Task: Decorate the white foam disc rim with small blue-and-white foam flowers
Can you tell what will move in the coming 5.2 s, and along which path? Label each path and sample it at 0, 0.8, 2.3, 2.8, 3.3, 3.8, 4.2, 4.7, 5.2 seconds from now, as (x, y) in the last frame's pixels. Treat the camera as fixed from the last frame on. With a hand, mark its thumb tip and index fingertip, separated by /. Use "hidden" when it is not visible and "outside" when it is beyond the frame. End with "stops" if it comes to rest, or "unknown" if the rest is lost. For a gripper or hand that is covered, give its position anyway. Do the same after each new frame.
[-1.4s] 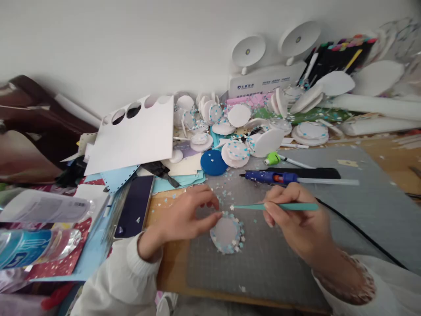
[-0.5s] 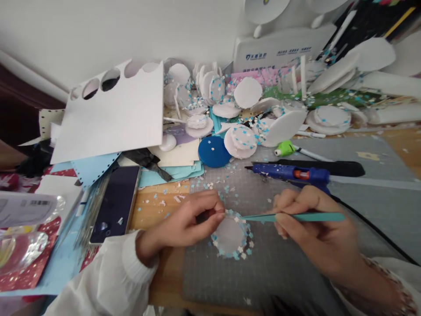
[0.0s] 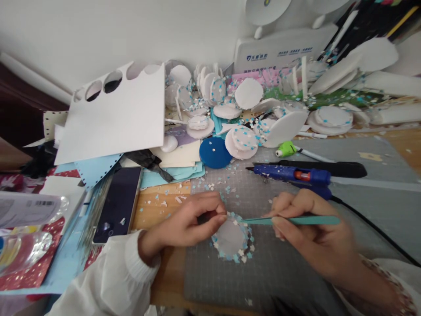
teal tweezers: (291, 220) (289, 219) (273, 212) (274, 212) (284, 208) (328, 243) (280, 228) (288, 231) (287, 230)
white foam disc with flower-trimmed rim: (232, 237) (231, 238) (233, 237) (233, 236) (233, 236) (236, 228) (233, 225) (241, 220) (239, 223)
left hand: (225, 216)/(217, 227) (225, 216)/(216, 227) (226, 220)/(216, 229) (226, 221)/(217, 230) (224, 218)/(214, 229) (225, 214)/(214, 224) (230, 220)/(221, 226) (235, 245)/(238, 233) (240, 248)/(245, 243)
right hand: (275, 215)/(287, 224) (274, 214)/(286, 223) (262, 208)/(272, 215) (264, 208)/(273, 215) (276, 204)/(285, 210) (297, 236)/(277, 228) (256, 232)/(253, 231) (259, 230)/(259, 233) (259, 226)/(256, 229)

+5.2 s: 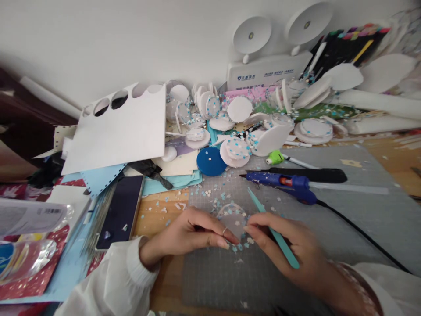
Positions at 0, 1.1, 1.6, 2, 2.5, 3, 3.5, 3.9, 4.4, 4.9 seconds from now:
teal tweezers: (274, 231) (276, 228) (273, 231) (271, 230) (284, 222) (274, 233) (269, 232) (276, 254) (282, 255) (280, 257)
white foam disc with flower-trimmed rim: (232, 226) (234, 227) (234, 231) (234, 235) (224, 236) (227, 244) stops
left hand: (232, 248)/(238, 245) (228, 252)/(228, 234) (230, 247)/(229, 231) (225, 240)/(223, 237) (219, 236)/(220, 236) (198, 208)/(208, 209) (205, 207)/(212, 210) (222, 224)/(227, 219) (224, 223)/(229, 224) (227, 225)/(231, 225)
right hand: (249, 228)/(247, 231) (251, 223)/(250, 235) (247, 228)/(247, 239) (252, 222)/(247, 236) (273, 212)/(258, 202) (252, 218)/(254, 217) (252, 218)/(250, 219) (257, 241)/(262, 252) (261, 240)/(270, 241) (257, 245)/(260, 241)

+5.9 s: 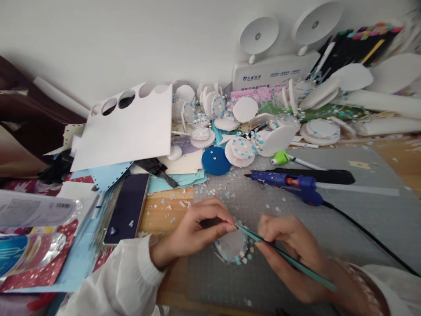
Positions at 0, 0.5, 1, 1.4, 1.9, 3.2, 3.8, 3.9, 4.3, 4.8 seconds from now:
teal tweezers: (286, 257) (291, 259) (291, 258) (288, 257) (297, 247) (246, 234) (211, 241) (206, 240) (197, 240) (201, 224)
tiny light blue foam flower: (236, 225) (237, 229) (236, 227) (235, 228) (243, 215) hidden (208, 191) (209, 191) (213, 194) (212, 186)
left hand: (236, 227)/(236, 230) (237, 232)/(238, 234) (236, 231)/(238, 233) (236, 233)/(238, 234) (212, 194)/(210, 204) (232, 228)/(235, 241) (209, 200)/(214, 223) (209, 200)/(210, 223) (209, 201)/(208, 224) (210, 194)/(208, 215)
right hand: (263, 246)/(266, 244) (265, 246)/(269, 243) (269, 247)/(274, 246) (266, 246)/(271, 247) (273, 232)/(280, 234) (258, 254)/(254, 262) (254, 230)/(249, 226) (255, 223)/(255, 221) (254, 231)/(260, 244) (287, 197)/(295, 184)

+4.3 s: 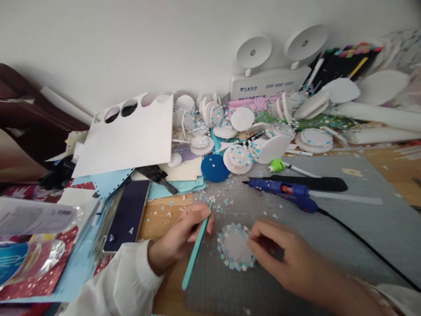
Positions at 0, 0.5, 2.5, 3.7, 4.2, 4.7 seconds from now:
teal tweezers: (197, 248) (200, 232) (213, 249) (214, 253) (263, 279) (302, 261)
white foam disc with flower-trimmed rim: (237, 246) (235, 245) (236, 239) (245, 255) stops
blue hot glue gun: (282, 189) (281, 189) (289, 210) (303, 196) stops
tiny light blue foam flower: (212, 202) (211, 194) (229, 213) (214, 204) (230, 208) (249, 217)
left hand: (209, 209)/(207, 232) (209, 202)/(208, 222) (228, 225)/(218, 247) (217, 215)/(215, 242) (241, 224)/(228, 270) (231, 223)/(225, 249)
right hand: (252, 239)/(259, 252) (284, 205)/(291, 192) (280, 214)/(286, 203) unknown

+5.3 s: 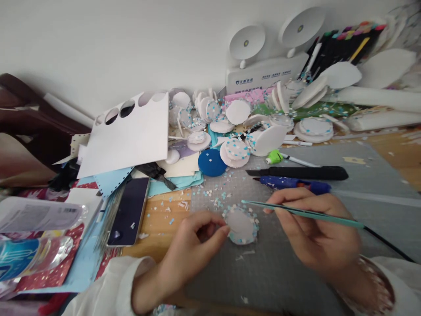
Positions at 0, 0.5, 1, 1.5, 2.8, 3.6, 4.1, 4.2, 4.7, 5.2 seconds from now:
teal tweezers: (304, 213) (294, 204) (272, 211) (271, 211) (268, 210) (263, 210) (264, 209) (268, 207) (286, 216) (280, 211)
white foam disc with flower-trimmed rim: (240, 224) (239, 239) (234, 242) (234, 242) (234, 242) (234, 242) (234, 243) (233, 243) (243, 235) (238, 245)
tiny light blue foam flower: (243, 202) (241, 205) (233, 225) (233, 225) (235, 224) (233, 228) hidden hidden hidden hidden
left hand: (229, 229)/(227, 233) (228, 220)/(222, 234) (229, 227)/(221, 240) (229, 227)/(221, 240) (229, 229)/(222, 242) (229, 230)/(222, 243) (228, 230)/(221, 245) (228, 230)/(220, 245) (235, 237)/(231, 242) (233, 234)/(217, 240)
right hand: (278, 209)/(284, 211) (275, 204)/(282, 210) (259, 215)/(262, 220) (258, 214)/(262, 219) (256, 214)/(260, 216) (253, 211)/(261, 216) (255, 208)/(261, 216) (257, 209)/(264, 214) (270, 217)/(273, 213) (265, 214)/(267, 211)

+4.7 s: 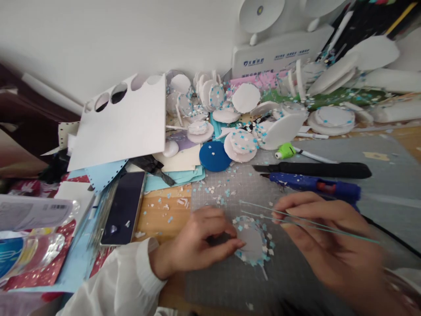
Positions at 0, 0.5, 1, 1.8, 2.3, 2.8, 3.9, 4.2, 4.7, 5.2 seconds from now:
teal tweezers: (308, 225) (299, 218) (280, 226) (285, 248) (294, 233) (257, 235) (279, 238) (291, 247) (295, 254) (288, 253)
white foam disc with flower-trimmed rim: (250, 240) (245, 251) (245, 253) (245, 253) (245, 253) (245, 253) (240, 246) (245, 249) (231, 241) (238, 247)
left hand: (242, 242)/(236, 247) (239, 239)/(221, 244) (232, 226)/(225, 225) (227, 260)/(218, 249) (205, 218)/(198, 225) (201, 205)/(202, 219) (255, 282)/(243, 216) (258, 284)/(253, 216) (249, 281)/(245, 216) (250, 285)/(254, 221)
right hand: (286, 223)/(293, 221) (279, 219)/(283, 216) (266, 232)/(271, 227) (282, 257)/(285, 252) (288, 237)/(287, 233) (247, 241)/(244, 239) (267, 244)/(264, 240) (274, 252)/(270, 250) (280, 256)/(282, 260) (276, 253)/(275, 258)

